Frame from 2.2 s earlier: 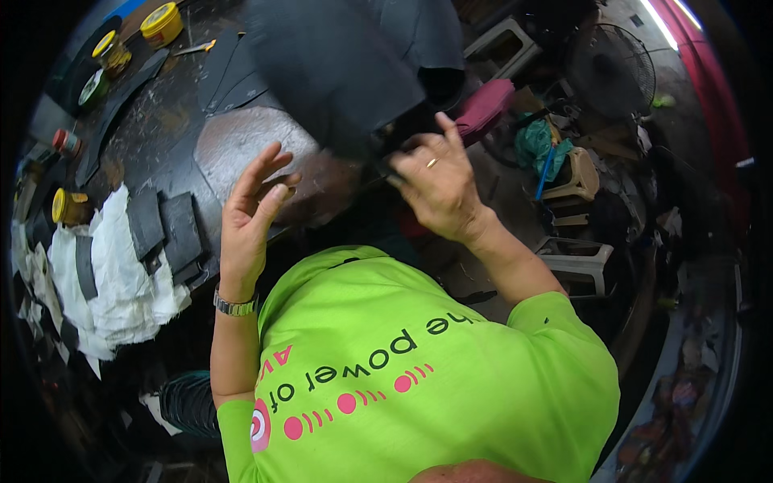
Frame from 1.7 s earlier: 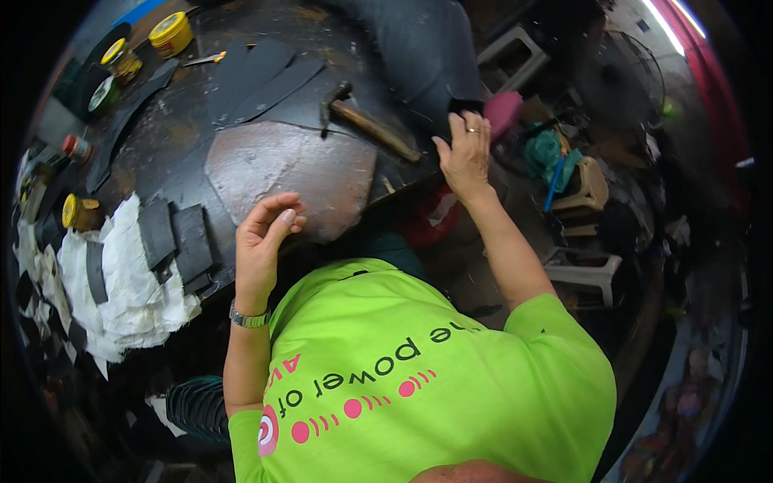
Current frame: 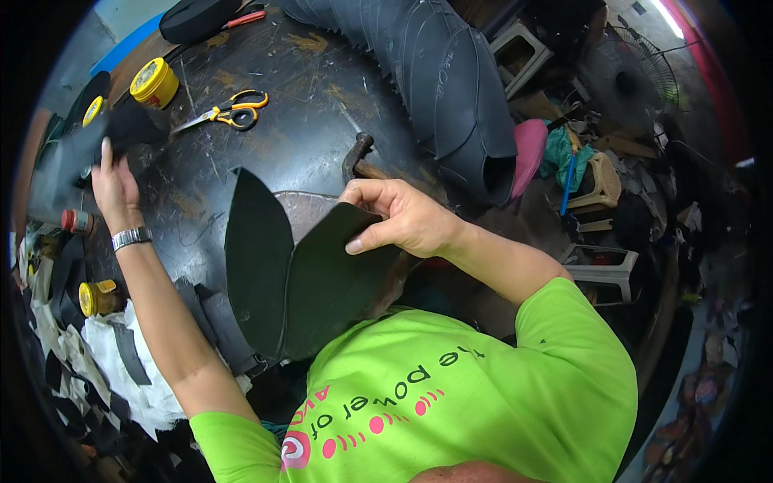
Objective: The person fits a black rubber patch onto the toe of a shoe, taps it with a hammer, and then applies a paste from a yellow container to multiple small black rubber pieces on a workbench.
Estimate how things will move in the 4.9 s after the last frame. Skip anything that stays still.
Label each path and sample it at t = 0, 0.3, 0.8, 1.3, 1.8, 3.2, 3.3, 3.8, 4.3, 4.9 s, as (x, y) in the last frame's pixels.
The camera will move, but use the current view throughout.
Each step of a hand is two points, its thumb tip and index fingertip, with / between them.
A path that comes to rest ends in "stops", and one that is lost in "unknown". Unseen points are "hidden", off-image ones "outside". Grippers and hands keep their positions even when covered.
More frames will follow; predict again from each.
black notched shoe toe piece: (296, 275) (337, 330) (399, 295) (376, 320) (395, 334) (393, 288) (393, 288) (394, 287) (393, 282) (397, 281)
long black shoe heel piece: (106, 139) (182, 105) (293, 276) (271, 251) (271, 251) (266, 253) (266, 252) (266, 254) (257, 256) (254, 258)
left hand: (104, 145)/(105, 139) (139, 118)/(137, 71) (280, 234)/(290, 198) (318, 284)/(324, 269) (351, 332)/(333, 299) (344, 288)/(329, 280) (344, 288)/(331, 280) (343, 283)/(332, 274) stops
right hand: (349, 250)/(336, 223) (381, 289)/(355, 265) (392, 235)/(374, 216) (361, 295)/(340, 276) (361, 301)/(353, 276) (361, 263)/(349, 234) (362, 262)/(353, 235) (358, 259)/(349, 233) (352, 250)/(342, 222) (341, 238)/(339, 223)

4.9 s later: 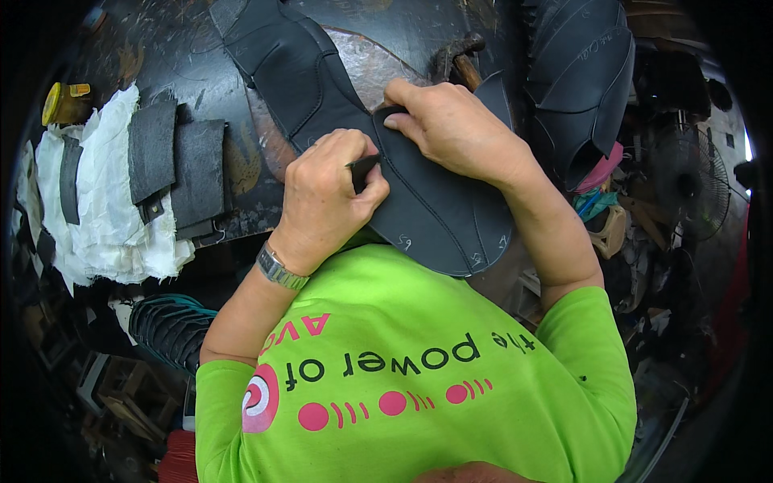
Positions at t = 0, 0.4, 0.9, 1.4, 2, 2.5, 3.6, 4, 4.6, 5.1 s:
black notched shoe toe piece: (432, 203) (434, 203) (431, 193) (427, 196) (410, 199) (411, 211) (394, 219) (387, 222) (386, 230) (394, 198)
long black shoe heel piece: (294, 75) (292, 78) (293, 82) (302, 86) (283, 93) (280, 111) (292, 114) (284, 122) (272, 134) (259, 92)
left hand: (369, 167)/(365, 153) (370, 165)/(366, 147) (369, 159)/(362, 143) (371, 168)/(361, 151) (351, 189)/(341, 176) (349, 209)/(338, 193) (329, 193)/(304, 173) (304, 193)/(288, 189) (297, 193)/(285, 206) (287, 144)/(277, 133)
right hand: (392, 121)/(398, 104) (388, 122)/(401, 104) (382, 118)/(392, 68) (381, 138)/(380, 67) (376, 168)/(365, 94) (384, 196)/(378, 147) (353, 193)/(420, 155) (358, 200)/(412, 163) (355, 206)/(403, 170) (369, 108)/(379, 72)

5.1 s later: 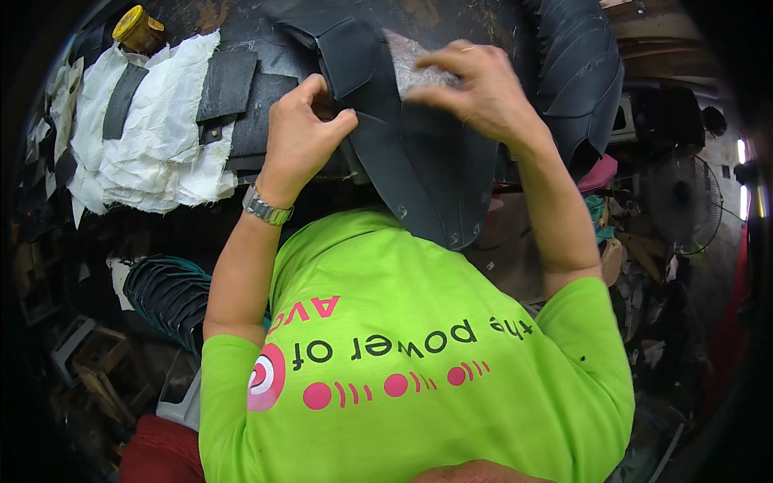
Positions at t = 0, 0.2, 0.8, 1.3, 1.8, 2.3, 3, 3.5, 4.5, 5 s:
black notched shoe toe piece: (429, 169) (426, 170) (420, 179) (411, 179) (419, 173) (419, 166) (413, 175) (407, 176) (454, 192) (432, 146)
long black shoe heel piece: (348, 54) (360, 48) (362, 52) (365, 56) (362, 54) (359, 45) (363, 46) (362, 52) (371, 33) (369, 3)
wooden-handled hammer: (492, 79) (492, 80) (447, 115) (465, 141) (465, 93) (513, 58) (407, 95) (438, 148) (476, 87) (492, 62)
left hand: (347, 109)/(339, 100) (351, 102)/(337, 89) (349, 102)/(337, 86) (348, 101)/(334, 87) (347, 99)/(328, 88) (343, 81)/(330, 53) (336, 78)/(327, 56) (335, 72)/(324, 49) (498, 142)/(456, 117) (423, 52)/(383, 62)
right hand: (420, 92)/(429, 69) (495, 96)/(502, 68) (452, 136)/(450, 93) (451, 163)/(448, 126) (454, 132)/(450, 109) (518, 106)/(510, 49) (421, 130)/(418, 97) (435, 161)/(439, 136) outside (444, 42)/(451, 11)

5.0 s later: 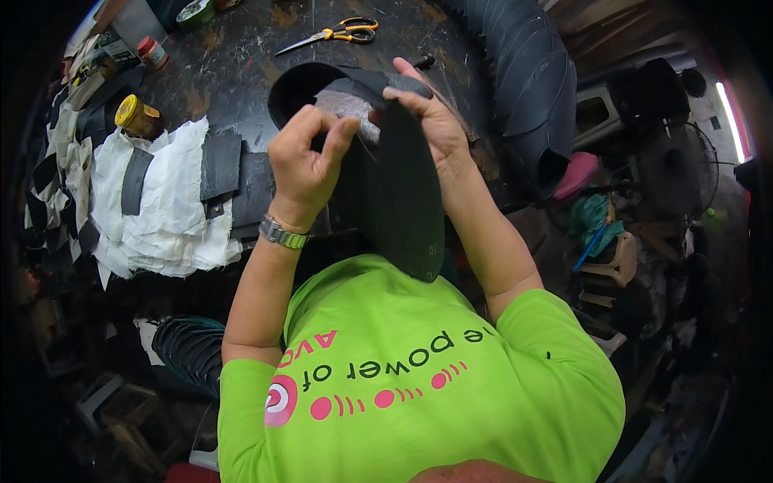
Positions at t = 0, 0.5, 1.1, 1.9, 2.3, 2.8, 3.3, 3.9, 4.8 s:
black notched shoe toe piece: (396, 193) (372, 216) (378, 198) (377, 199) (382, 214) (377, 224) (378, 217) (375, 213) (373, 210)
long black shoe heel piece: (316, 80) (304, 95) (306, 95) (314, 100) (329, 107) (330, 115) (330, 118) (324, 117) (322, 114)
left hand: (360, 118)/(335, 132) (328, 106)/(325, 129) (345, 116)/(353, 128) (355, 129)/(336, 152) (368, 183)/(363, 146) (361, 183)/(359, 154) (366, 182)/(360, 151) (357, 172)/(350, 152) (349, 204)/(313, 183)
right hand: (389, 96)/(396, 62) (432, 100)/(443, 67) (391, 195)/(386, 177) (391, 188)/(386, 164) (389, 195)/(398, 170) (405, 193)/(402, 183) (384, 166)/(397, 159) (389, 148)/(395, 154) (391, 126)/(385, 123)

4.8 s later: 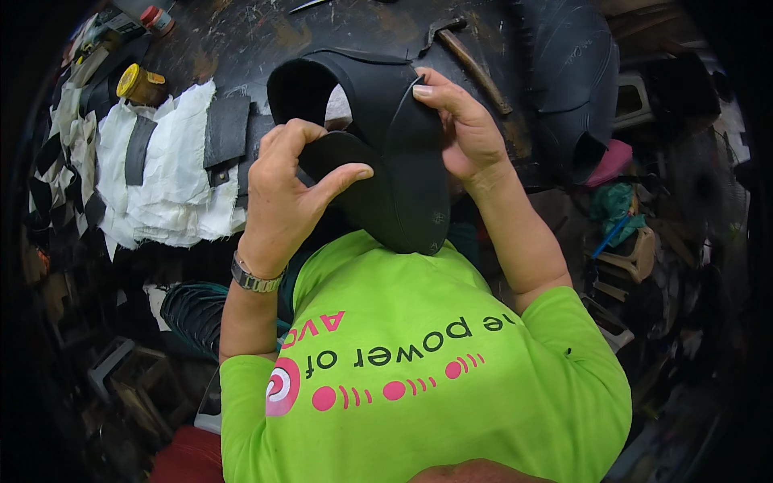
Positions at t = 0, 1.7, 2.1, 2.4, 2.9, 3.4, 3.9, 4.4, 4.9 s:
black notched shoe toe piece: (393, 181) (407, 205) (408, 208) (404, 206) (398, 207) (398, 207) (389, 207) (432, 188) (397, 83)
long black shoe heel piece: (338, 72) (358, 96) (360, 99) (360, 99) (358, 100) (353, 100) (348, 100) (351, 79) (347, 151)
left hand: (365, 173)/(326, 148) (375, 187)/(358, 168) (375, 184)/(352, 169) (364, 178)/(346, 167) (359, 164)/(349, 161) (357, 156)/(344, 158) (359, 151)/(347, 146) (355, 161)/(353, 138) (359, 164)/(373, 139)
right hand: (418, 89)/(411, 85) (393, 175)/(384, 146) (396, 180)/(384, 149) (395, 176)/(383, 142) unknown

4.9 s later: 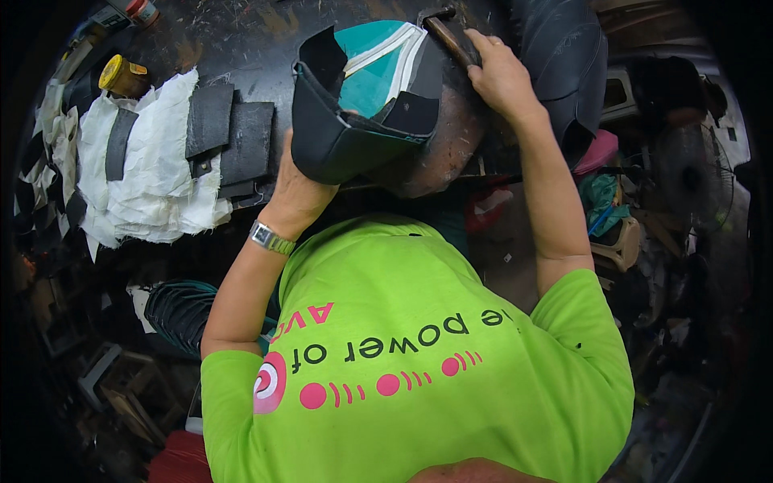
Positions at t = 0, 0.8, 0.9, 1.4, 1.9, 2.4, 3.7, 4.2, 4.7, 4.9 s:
black notched shoe toe piece: (384, 70) (383, 70) (385, 70) (398, 77) (404, 88) (407, 89) (424, 82) (416, 74) (398, 54) (405, 57)
long black shoe heel piece: (332, 139) (328, 158) (329, 160) (317, 154) (313, 136) (311, 128) (321, 123) (322, 82) (309, 14) (315, 18)
wooden-handled hammer: (453, 42) (411, 120) (409, 122) (459, 123) (391, 142) (408, 145) (498, 134) (511, 84) (479, 50) (481, 62)
left hand: (344, 153)/(359, 127) (343, 169)/(365, 142) (336, 171)/(357, 145) (276, 155)/(284, 121) (259, 132)/(276, 105) (265, 121)/(282, 99) (281, 117)/(293, 97) (263, 75)/(281, 45) (271, 25)/outside (270, 26)/(268, 1)
right hand: (474, 67)/(462, 33) (440, 161)/(417, 117) (438, 162)/(418, 119) (448, 168)/(438, 123) (427, 179)/(409, 138) (434, 175)/(422, 133) (478, 190)/(477, 136) (515, 122)/(511, 92) (476, 83)/(486, 54) (478, 86)/(491, 59)

